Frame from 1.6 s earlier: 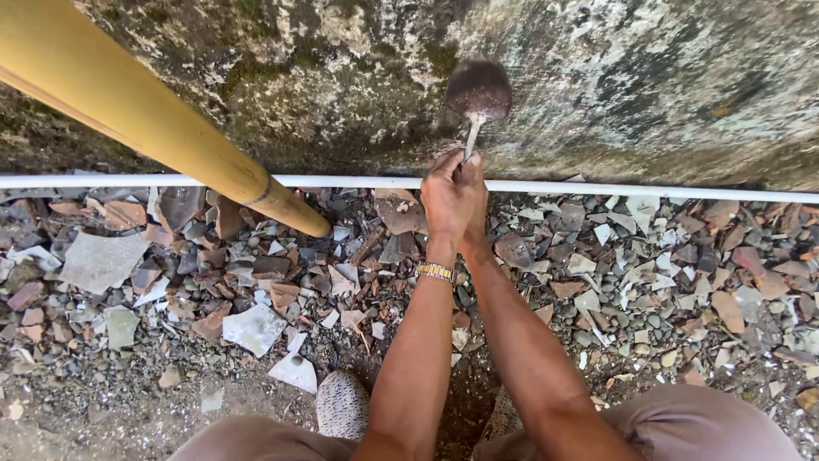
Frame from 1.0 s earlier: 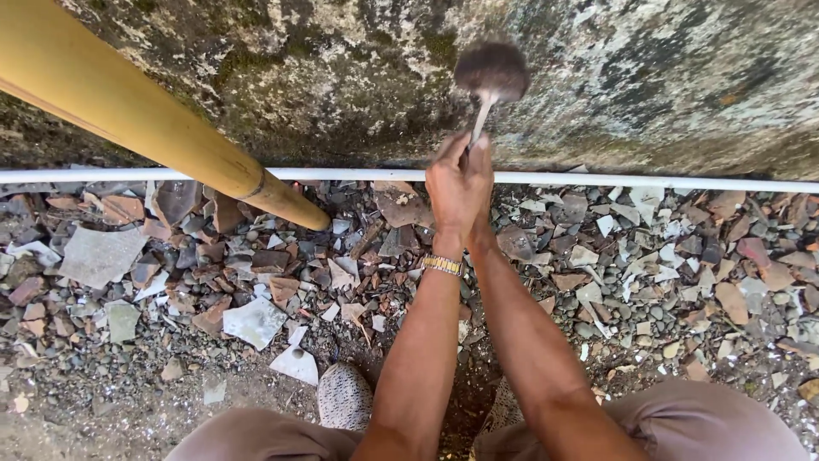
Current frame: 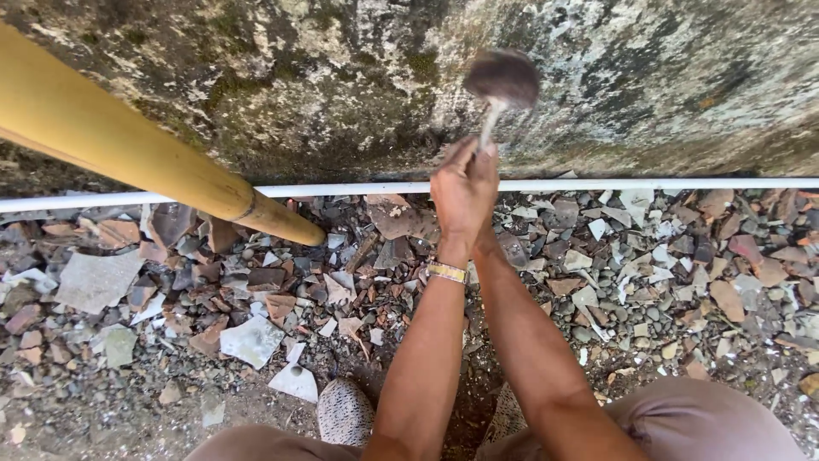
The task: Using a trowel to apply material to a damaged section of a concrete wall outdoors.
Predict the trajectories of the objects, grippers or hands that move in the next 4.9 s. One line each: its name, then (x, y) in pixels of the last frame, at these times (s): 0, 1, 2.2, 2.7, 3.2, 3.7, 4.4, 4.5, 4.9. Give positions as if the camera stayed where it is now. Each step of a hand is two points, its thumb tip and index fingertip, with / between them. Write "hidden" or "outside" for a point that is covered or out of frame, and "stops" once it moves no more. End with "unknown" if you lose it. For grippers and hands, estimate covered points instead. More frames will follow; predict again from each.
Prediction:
metal trowel with orange handle: (495, 108) (475, 48) outside outside (462, 28) (450, 72) (476, 59) (450, 35) (472, 78)
left hand: (489, 154)/(481, 143) (473, 114)/(466, 104) (467, 34)/(455, 21) (448, 57)/(435, 48) (457, 81)/(451, 73) (448, 115)/(442, 106) (463, 113)/(456, 101) (451, 99)/(445, 87) (460, 129)/(456, 119)
right hand: (479, 165)/(465, 167) (466, 157)/(450, 160) (425, 87)/(412, 86) (419, 75)/(430, 55) (450, 90)/(429, 88) (435, 121)/(436, 105) (450, 124)/(433, 116) (441, 113)/(429, 111) (445, 137)/(440, 128)

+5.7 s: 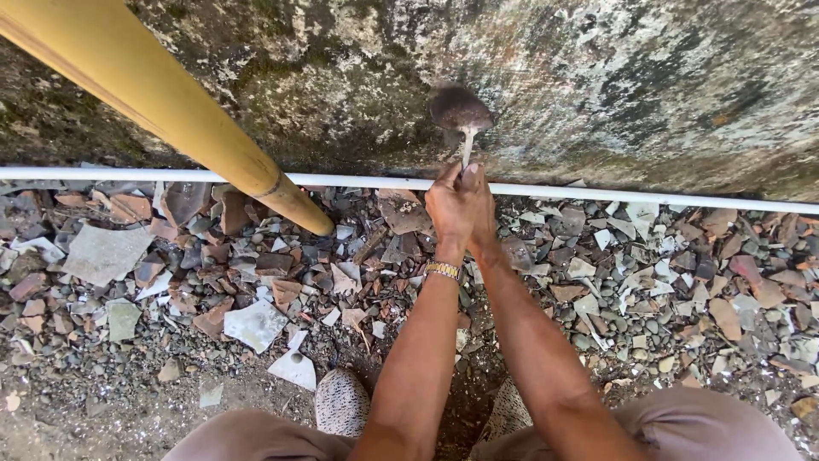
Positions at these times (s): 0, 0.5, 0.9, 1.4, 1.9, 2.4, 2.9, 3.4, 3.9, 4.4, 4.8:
metal trowel with orange handle: (470, 134) (476, 148) (525, 121) (526, 135) (517, 162) (505, 142) (482, 84) (456, 90) (457, 102) (465, 79) (479, 40)
left hand: (478, 166)/(473, 160) (487, 177)/(482, 171) (512, 166)/(510, 154) (516, 168)/(506, 163) (492, 197)/(492, 190) (494, 172)/(486, 170) (474, 137)/(466, 126) (451, 141)/(448, 126) (459, 148)/(450, 135) (464, 119)/(456, 110) (470, 95)/(463, 80)
right hand: (462, 171)/(462, 168) (474, 186)/(481, 177) (501, 167)/(497, 165) (510, 173)/(492, 176) (497, 194)/(478, 193) (489, 180)/(471, 181) (468, 146)/(459, 132) (445, 146)/(449, 124) (450, 155)/(449, 140) (455, 123)/(443, 115) (446, 111)/(453, 96)

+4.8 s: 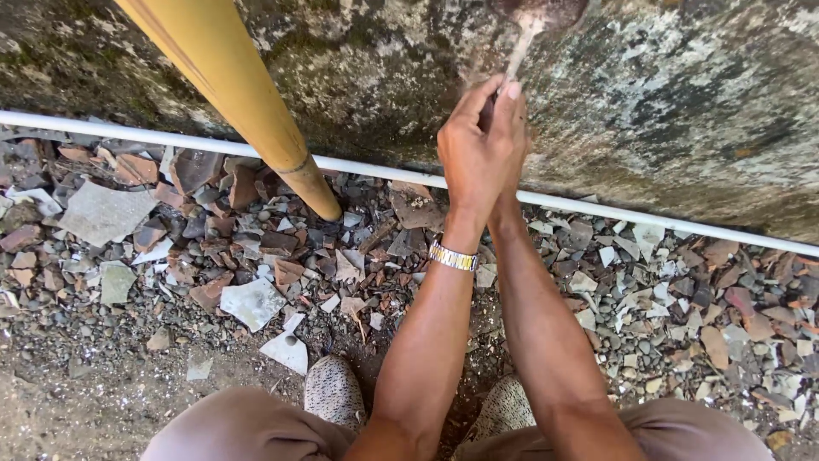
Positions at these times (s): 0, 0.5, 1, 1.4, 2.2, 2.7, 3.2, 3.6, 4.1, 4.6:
metal trowel with orange handle: (527, 33) (510, 34) (512, 14) (493, 12) (486, 46) (476, 73) (473, 89) (486, 90) (476, 113) (487, 124)
left hand: (512, 89)/(506, 73) (502, 90)/(490, 76) (498, 74)/(486, 56) (488, 70)/(476, 58) (479, 99)/(471, 83) (465, 117)/(460, 100) (464, 131)/(464, 120) (475, 131)/(472, 118) (473, 148)/(471, 137) (487, 159)/(481, 149)
right hand: (481, 103)/(487, 89) (475, 102)/(481, 90) (462, 96)/(472, 87) (462, 92)/(467, 84) (455, 113)/(457, 108) (446, 130)/(458, 121) (458, 133)/(454, 134) (469, 134)/(457, 131) (462, 149)/(460, 138) (484, 159)/(464, 161)

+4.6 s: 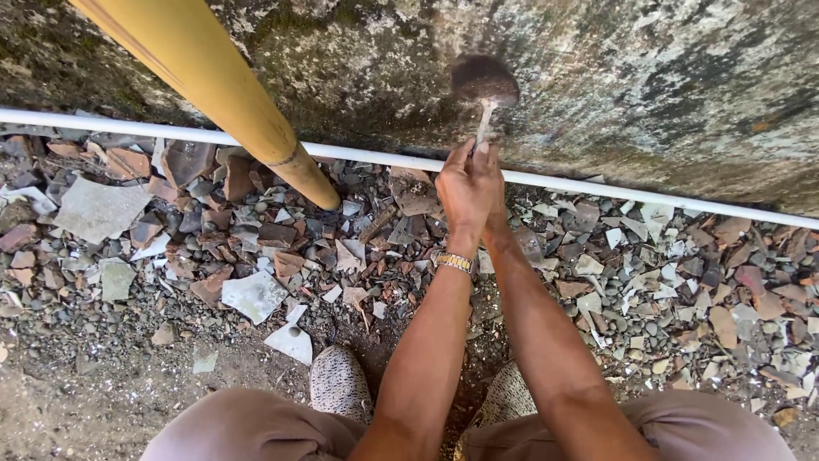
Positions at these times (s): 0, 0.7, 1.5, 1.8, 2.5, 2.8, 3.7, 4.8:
metal trowel with orange handle: (488, 109) (494, 84) (486, 144) (481, 126) (499, 115) (486, 137) (597, 98) (625, 96)
left hand: (488, 146)/(481, 135) (484, 137)/(480, 125) (480, 177)/(479, 169) (479, 154)/(478, 150) (498, 159)/(497, 151) (491, 163)/(484, 161) (609, 114)/(589, 122) (639, 249)/(668, 184)
right hand: (485, 146)/(464, 148) (468, 147)/(473, 140) (466, 190)/(474, 184) (475, 161)/(476, 164) (486, 167)/(497, 159) (477, 187)/(490, 171) (519, 136)/(500, 128) (598, 173)/(540, 134)

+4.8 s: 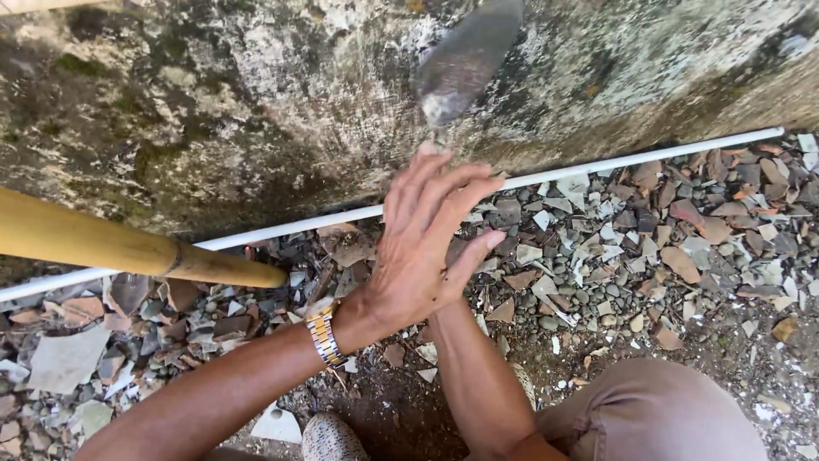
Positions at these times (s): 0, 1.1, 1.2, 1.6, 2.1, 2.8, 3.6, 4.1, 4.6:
metal trowel with orange handle: (438, 120) (443, 122) (441, 115) (459, 131) (445, 110) (546, 148) (499, 102) (438, 100) (442, 87)
left hand: (499, 235)/(494, 177) (452, 75)/(446, 66) (453, 73)/(447, 62) (437, 71)/(431, 58) (448, 62)/(443, 39) outside (441, 144)/(434, 156) (432, 141)/(404, 157) (445, 109)/(428, 113)
right hand: (441, 186)/(393, 169) (438, 160)/(423, 192) (441, 153)/(421, 176) (470, 166)/(453, 196) (466, 162)/(439, 189) (547, 190)/(510, 205) (489, 131)/(462, 148) (433, 144)/(411, 159) (418, 132)/(402, 134)

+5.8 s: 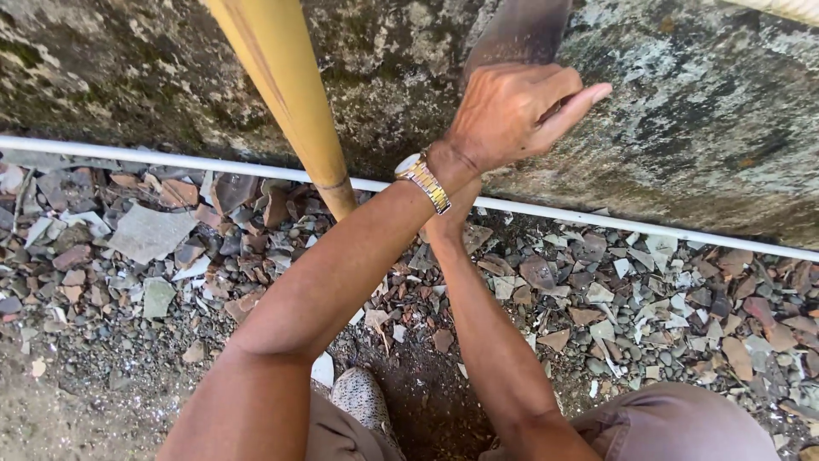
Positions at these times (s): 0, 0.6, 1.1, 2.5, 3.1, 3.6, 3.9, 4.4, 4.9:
metal trowel with orange handle: (499, 54) (473, 46) (559, 48) (513, 86) (504, 89) (503, 106) (523, 96) (524, 103) (518, 128)
left hand: (601, 94)/(558, 105) (574, 76)/(538, 90) (671, 160)/(633, 156) (506, 113)/(497, 96) (490, 135)/(491, 125) (490, 144)/(489, 137) (511, 143)/(512, 132) (509, 143)/(507, 134) (509, 162)/(509, 156)
right hand: (427, 160)/(432, 162) (428, 154)/(434, 170) (524, 119)/(514, 122) (479, 132)/(471, 125) (476, 155)/(471, 149) (477, 162)/(483, 151) (505, 160)/(491, 154) (508, 159)/(497, 157) (502, 179)/(497, 163)

